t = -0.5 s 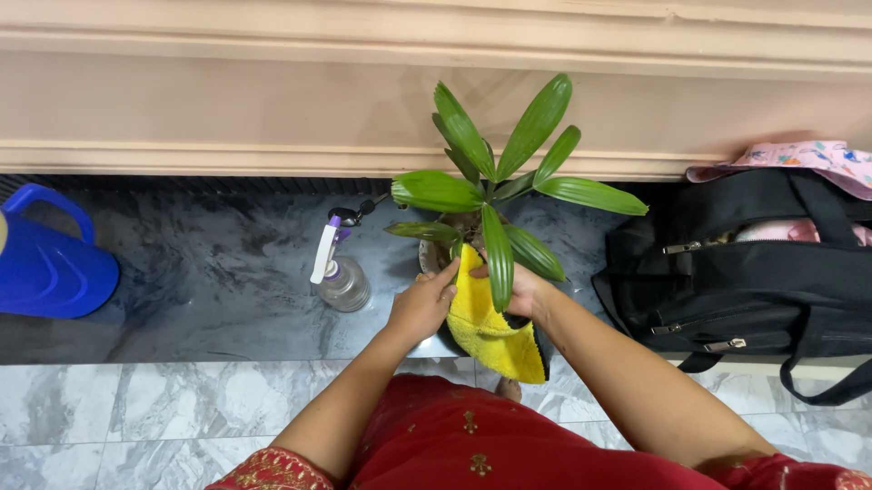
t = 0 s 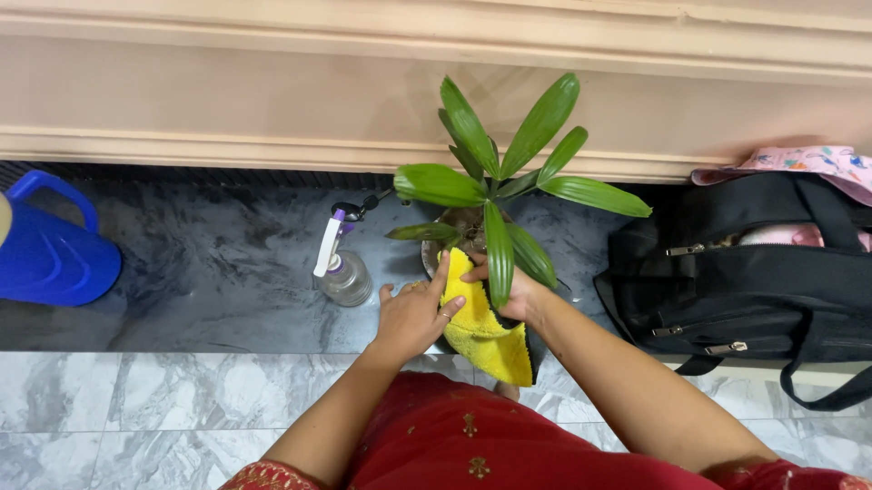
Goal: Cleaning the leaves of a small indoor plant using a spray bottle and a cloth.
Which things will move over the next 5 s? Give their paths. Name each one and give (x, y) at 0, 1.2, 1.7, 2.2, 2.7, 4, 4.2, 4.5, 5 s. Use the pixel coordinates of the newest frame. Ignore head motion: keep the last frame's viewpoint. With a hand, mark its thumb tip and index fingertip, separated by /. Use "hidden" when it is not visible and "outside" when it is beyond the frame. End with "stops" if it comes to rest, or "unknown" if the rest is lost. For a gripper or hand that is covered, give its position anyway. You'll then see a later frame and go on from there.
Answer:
yellow and dark grey cloth: (484, 327) (440, 334) (459, 321) (474, 323) (477, 319) (469, 312) stops
left hand: (462, 301)/(444, 254) (417, 293)/(425, 279) (433, 262)/(426, 284) (433, 227)/(435, 230) (422, 248)/(420, 242) (454, 257)/(455, 237) (454, 253)/(460, 238) (448, 257)/(455, 241) (442, 257)/(453, 240)
right hand: (465, 279)/(453, 254) (423, 286)/(407, 275) (463, 247)/(463, 240) (492, 220)/(505, 227) (443, 272)/(458, 260) (471, 261)/(478, 223) (465, 262)/(469, 231) (473, 255)/(476, 228) (468, 270)/(462, 246)

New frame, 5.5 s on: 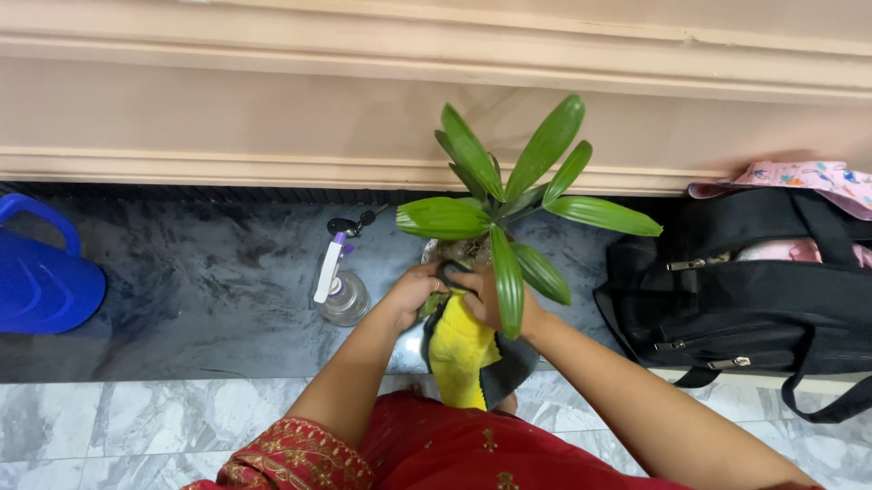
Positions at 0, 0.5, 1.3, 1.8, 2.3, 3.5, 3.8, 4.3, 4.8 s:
left hand: (447, 287)/(457, 270) (423, 256)/(448, 266) (368, 236)/(444, 248) (402, 235)/(446, 243) (434, 258)/(441, 244) (442, 288)/(464, 254) (441, 287)/(459, 252) (441, 296)/(465, 267) (440, 302)/(467, 273)
right hand: (467, 296)/(457, 269) (467, 285)/(459, 256) (448, 306)/(428, 280) (450, 319)/(419, 301) (481, 309)/(456, 292) (471, 276)/(464, 251) (469, 281)/(462, 260) (479, 283)/(472, 261) (476, 290)/(473, 263)

